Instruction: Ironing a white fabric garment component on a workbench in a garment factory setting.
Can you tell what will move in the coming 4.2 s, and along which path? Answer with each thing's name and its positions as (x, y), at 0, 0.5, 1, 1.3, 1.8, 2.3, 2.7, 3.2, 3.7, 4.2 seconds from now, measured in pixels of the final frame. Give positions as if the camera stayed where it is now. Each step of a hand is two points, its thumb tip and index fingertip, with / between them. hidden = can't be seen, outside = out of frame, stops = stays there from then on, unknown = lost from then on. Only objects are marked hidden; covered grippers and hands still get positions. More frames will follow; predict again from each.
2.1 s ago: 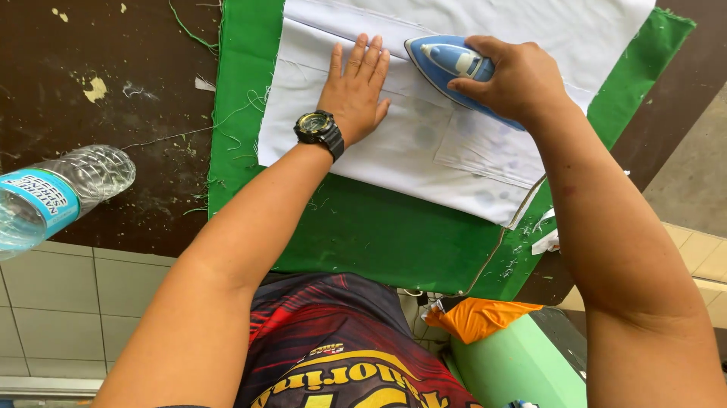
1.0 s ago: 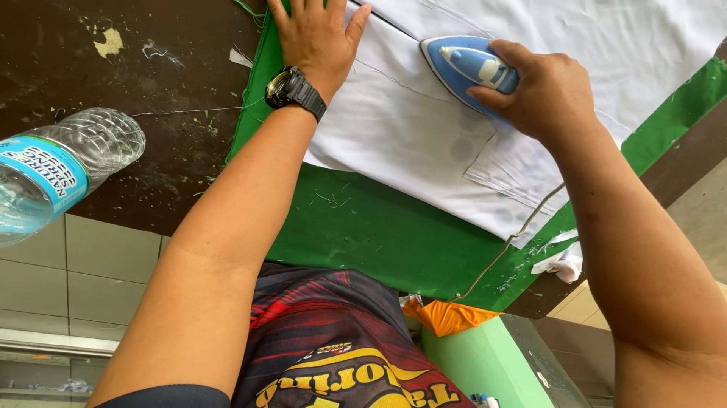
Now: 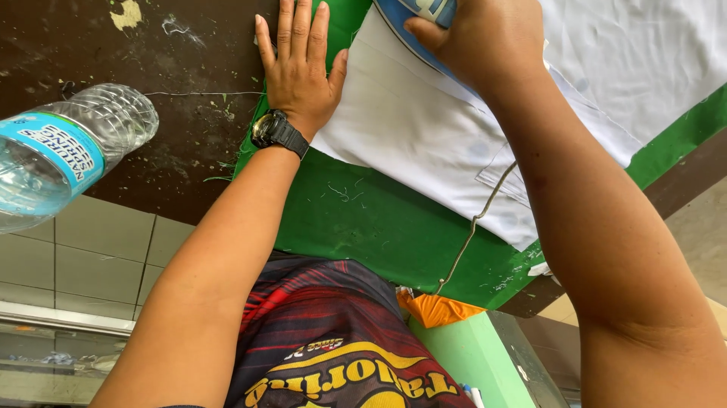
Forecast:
blue and white clothes iron: (445, 32) (435, 20) (425, 15) (439, 28) (462, 49) (431, 21) (432, 21) (508, 77) (455, 41) (431, 23)

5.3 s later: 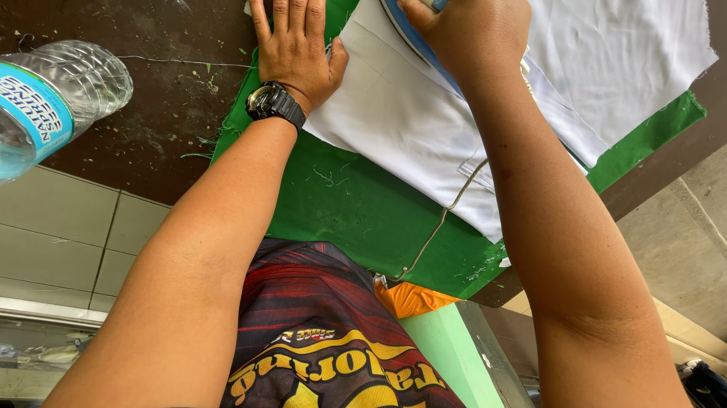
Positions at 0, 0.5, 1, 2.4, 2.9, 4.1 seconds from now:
blue and white clothes iron: (429, 17) (428, 16) (446, 22) hidden (645, 153) (567, 175)
left hand: (339, 40)/outside (338, 40)/outside (339, 42)/outside (333, 41)/outside (419, 71)/(403, 9) (513, 151)/(537, 111)
right hand: outside outside (434, 23)/outside unknown

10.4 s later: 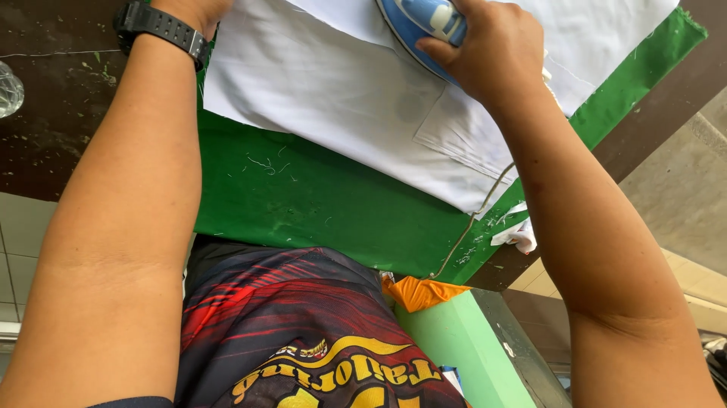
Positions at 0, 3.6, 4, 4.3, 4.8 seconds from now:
blue and white clothes iron: (432, 32) (473, 69) (550, 161) (534, 169) (503, 159)
white fabric garment panel: hidden (389, 69) (380, 69) (368, 63) (376, 70)
right hand: (426, 47)/(456, 17) (465, 77)/(501, 52) (554, 140)/(577, 142) (551, 148)/(561, 160) (519, 137)/(527, 149)

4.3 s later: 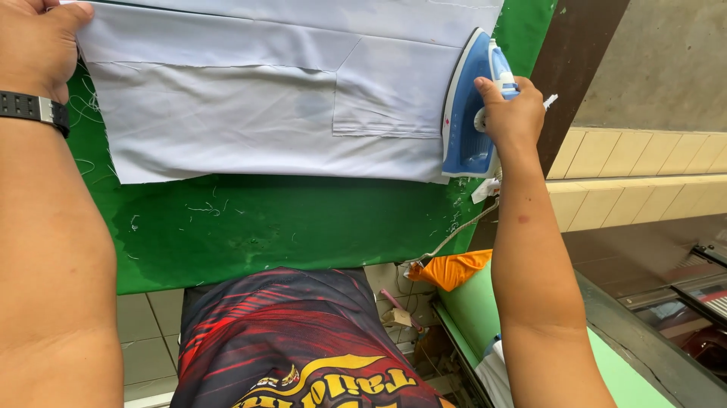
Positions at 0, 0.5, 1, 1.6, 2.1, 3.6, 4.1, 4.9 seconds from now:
blue and white clothes iron: (475, 104) (433, 107) (372, 116) (356, 131) (380, 63) (293, 2) (267, 1) (506, 70)
white fabric garment panel: (278, 68) (286, 71) (294, 75) (283, 78) (290, 74) hidden hidden (275, 59)
right hand: (479, 76)/(501, 84) (437, 79)/(456, 87) (368, 93)/(398, 90) (361, 110)/(382, 113) (375, 34)/(404, 22) (322, 26)/outside (291, 30)/outside (497, 62)/(518, 36)

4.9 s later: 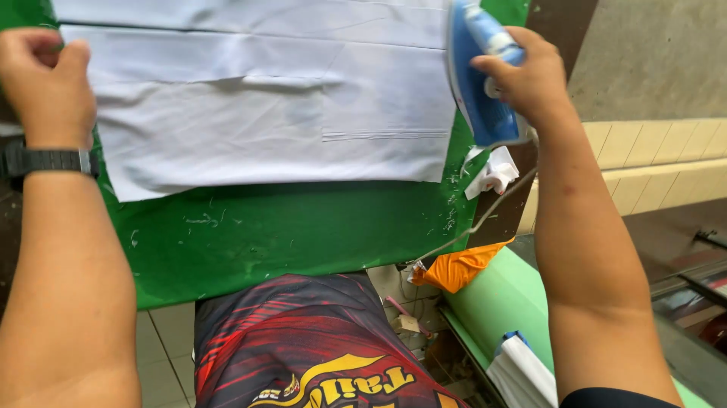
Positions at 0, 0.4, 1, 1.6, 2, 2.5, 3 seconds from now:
blue and white clothes iron: (483, 70) (556, 181) (470, 254) (449, 228) (448, 228) (455, 229) (455, 229)
left hand: (78, 46)/(53, 40) (227, 117)/(216, 101) (343, 156)/(353, 137) (342, 155)/(351, 135) (344, 149)/(348, 142) (341, 143)/(342, 138) (337, 135)/(339, 133)
right hand: (475, 64)/(493, 39) (578, 175)/(578, 171) (480, 241)/(485, 233) (471, 212)/(465, 214) (473, 206)/(477, 203) (478, 165)/(483, 169) (440, 133)/(446, 133)

